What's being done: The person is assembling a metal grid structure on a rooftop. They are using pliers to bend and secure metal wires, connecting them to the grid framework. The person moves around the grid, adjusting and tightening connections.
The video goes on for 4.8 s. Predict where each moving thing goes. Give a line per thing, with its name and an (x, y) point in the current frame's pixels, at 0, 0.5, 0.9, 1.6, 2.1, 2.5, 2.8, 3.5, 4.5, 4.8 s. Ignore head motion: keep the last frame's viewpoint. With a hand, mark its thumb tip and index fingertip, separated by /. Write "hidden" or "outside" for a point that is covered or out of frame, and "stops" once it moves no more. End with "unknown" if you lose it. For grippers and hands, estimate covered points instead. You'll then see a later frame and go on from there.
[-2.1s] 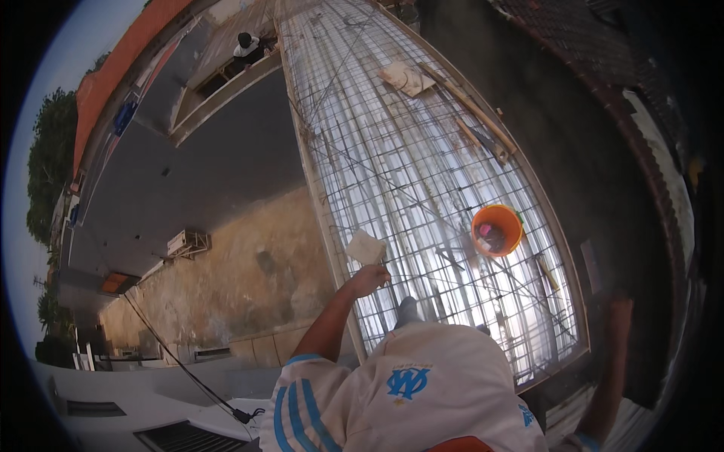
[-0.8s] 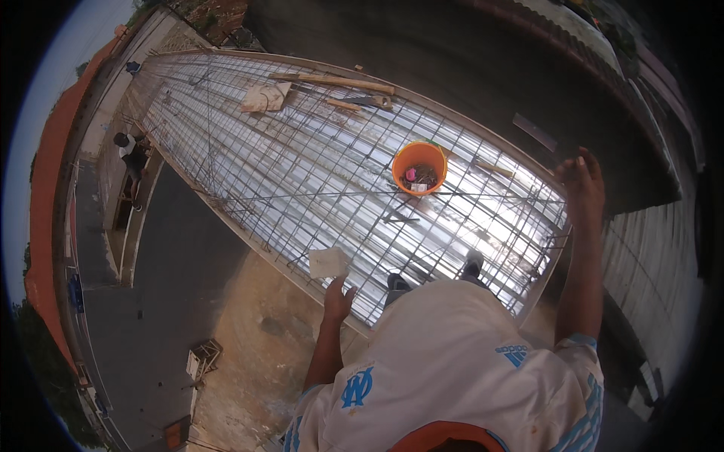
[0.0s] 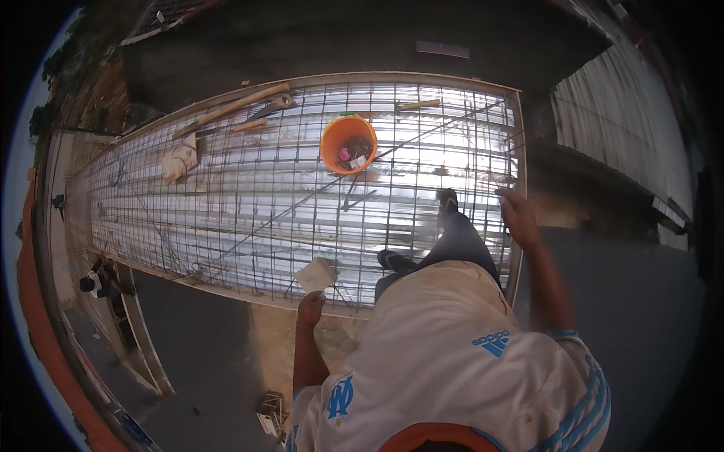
left hand: (323, 297)/(318, 291) (359, 293)/(354, 290) (366, 258)/(363, 257) (360, 164)/(359, 164) (350, 155)/(349, 156) (356, 153)/(354, 154) (354, 145)/(353, 145) (381, 186)/(369, 184) (438, 217)/(428, 211) (439, 192)/(435, 188)
right hand: (504, 199)/(497, 195) (509, 204)/(505, 205) (528, 200)/(524, 200) (490, 232)/(483, 234) (456, 263)/(452, 268) (455, 255)/(452, 264) (449, 261)/(446, 268) (434, 300)/(429, 306) (447, 318)/(435, 324) (432, 324)/(422, 333)

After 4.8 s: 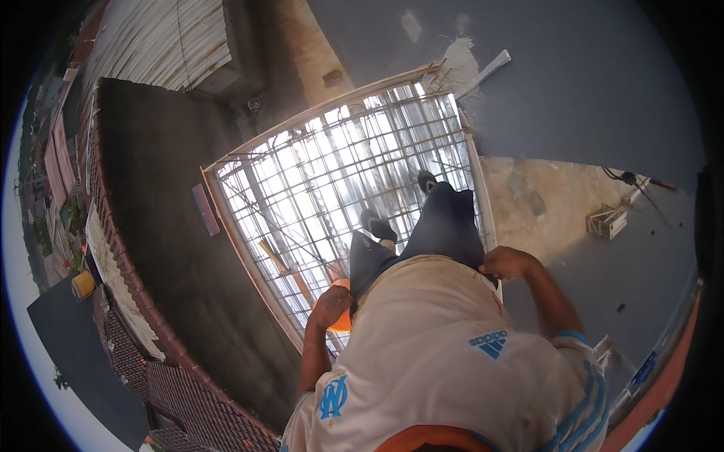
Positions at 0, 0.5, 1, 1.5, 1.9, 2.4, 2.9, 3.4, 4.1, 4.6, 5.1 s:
rusty steel rebar rod: (353, 172) (353, 172) (353, 172) (353, 172) (383, 169) (365, 169) (362, 171) (380, 163) (382, 159) (381, 155) (373, 149)
left hand: (350, 300)/(349, 298) (368, 316)/(366, 320) (350, 236)/(349, 239) (338, 180)/(333, 172) (338, 179)/(335, 178) (337, 177)/(337, 179) (343, 176)/(344, 177) (338, 180)/(338, 181) (343, 182)/(341, 181) (340, 183)/(340, 184) (355, 169)/(351, 163)
right hand: (482, 270)/(492, 276) (499, 275)/(508, 283) (463, 169)/(468, 181) (427, 153)/(428, 150) (427, 148)/(426, 148) (421, 152)/(427, 150) (428, 151)/(431, 147) (424, 152)/(426, 151) (424, 155)/(426, 151) (424, 154)/(427, 151) (410, 137)/(415, 143)

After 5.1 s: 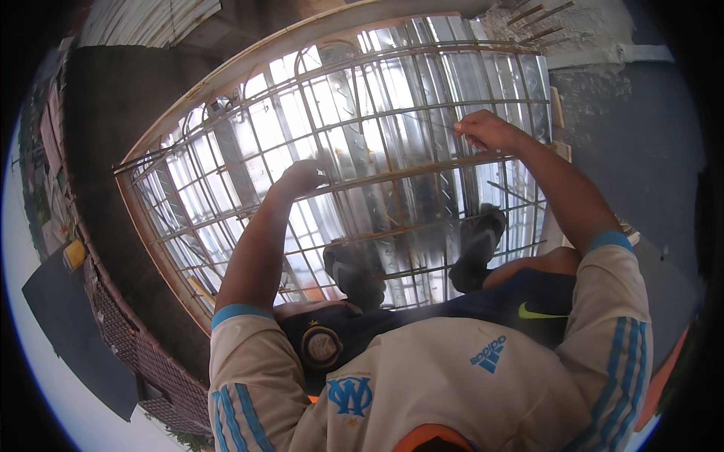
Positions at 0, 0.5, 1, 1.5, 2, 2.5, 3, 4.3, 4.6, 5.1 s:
thin tie wire: (396, 138) (394, 59) (339, 169) (235, 196) (334, 172) (470, 191) (456, 161) hidden hidden hidden
left hand: (329, 179)/(324, 164) (318, 71)/(306, 78) (240, 119)/(258, 106) (124, 173)/(129, 150) (170, 93)/(178, 85) (440, 122)/(440, 129) (462, 143)/(450, 140) (392, 177)/(392, 165) (390, 172)/(386, 164) (393, 165)/(388, 160)
right hand: (456, 127)/(464, 142) (477, 56)/(499, 85) (397, 186)/(409, 189) (403, 233)/(383, 209) (469, 251)/(459, 224) (490, 248)/(489, 224) (625, 271)/(620, 255) (512, 254)/(509, 261) (508, 319)/(503, 326) (467, 408)/(461, 411)

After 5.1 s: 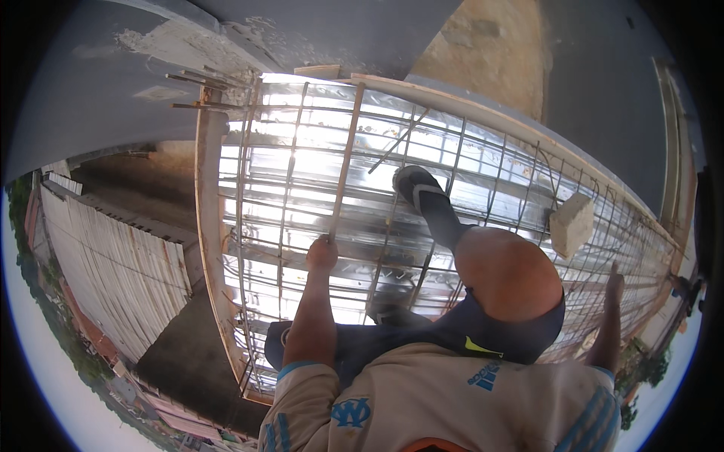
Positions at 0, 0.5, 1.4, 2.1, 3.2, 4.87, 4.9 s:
thin tie wire: hidden (395, 199) hidden (412, 188) (403, 177) (360, 128) (360, 128)
left hand: (330, 240)/(328, 239) (385, 210)/(381, 191) (442, 225)/(440, 223) (397, 196)/(399, 192) (383, 185)/(390, 179) (335, 143)/(339, 141) (335, 143)/(339, 141)
right hand: (611, 268)/(611, 275) (409, 200)/(411, 198) (534, 283)/(536, 254) (428, 187)/(425, 184) (424, 176)/(418, 173) (388, 120)/(384, 119) (386, 119)/(383, 119)

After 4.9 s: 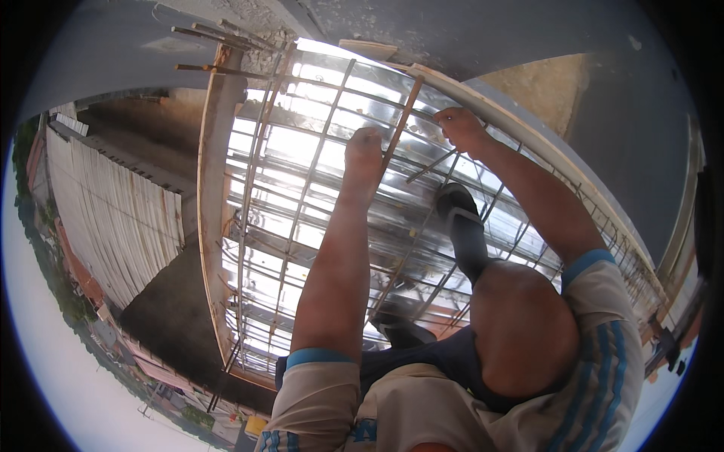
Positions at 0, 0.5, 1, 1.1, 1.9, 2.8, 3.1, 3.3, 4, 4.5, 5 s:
left hand: (379, 137)/(382, 134) (390, 119)/(391, 125) (392, 121)/(389, 128) (390, 118)/(388, 125) (387, 119)/(385, 125) (399, 119)/(397, 119) (399, 126)/(399, 117) (399, 125)/(398, 114) (419, 134)/(424, 138) (410, 120)/(409, 130) (388, 156)/(379, 133)
right hand: (442, 122)/(436, 120) (439, 120)/(432, 123) (440, 117)/(431, 119) (439, 117)/(429, 119) (437, 119)/(427, 119) (416, 130)/(422, 127) (410, 132)/(423, 129) (404, 127)/(420, 125) (416, 115)/(417, 120) (417, 126)/(421, 123) (409, 126)/(422, 126)

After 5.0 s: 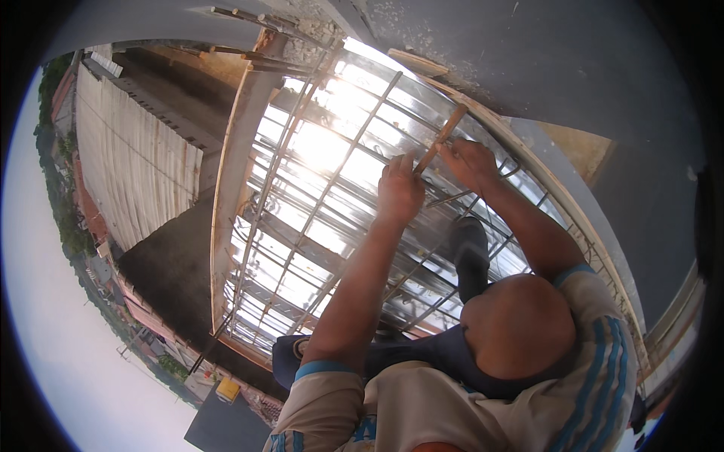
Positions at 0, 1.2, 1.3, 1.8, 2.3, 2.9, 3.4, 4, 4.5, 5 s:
thin tie wire: (434, 147) (442, 136) (442, 136) (445, 136) hidden hidden hidden hidden hidden hidden
metal pliers: hidden hidden hidden hidden hidden (443, 367) (443, 367) (480, 357) (451, 345) (331, 368)
left hand: (415, 177)/(411, 152) (432, 168)/(438, 134) (432, 169)/(438, 134) (416, 174)/(412, 147) (236, 305)/(240, 300) (412, 372)/(414, 370) (374, 397)/(376, 393) (478, 352)/(484, 353) (459, 342)/(456, 342) (332, 356)/(330, 348)
right hand: (443, 151)/(456, 152) (447, 139)/(450, 139) (446, 137)/(451, 139) (464, 143)/(464, 154) (500, 134)/(521, 137) (352, 220)/(344, 208) (379, 216)/(369, 204) (379, 219)/(374, 209) (380, 224)/(376, 214) (373, 228)/(371, 215)

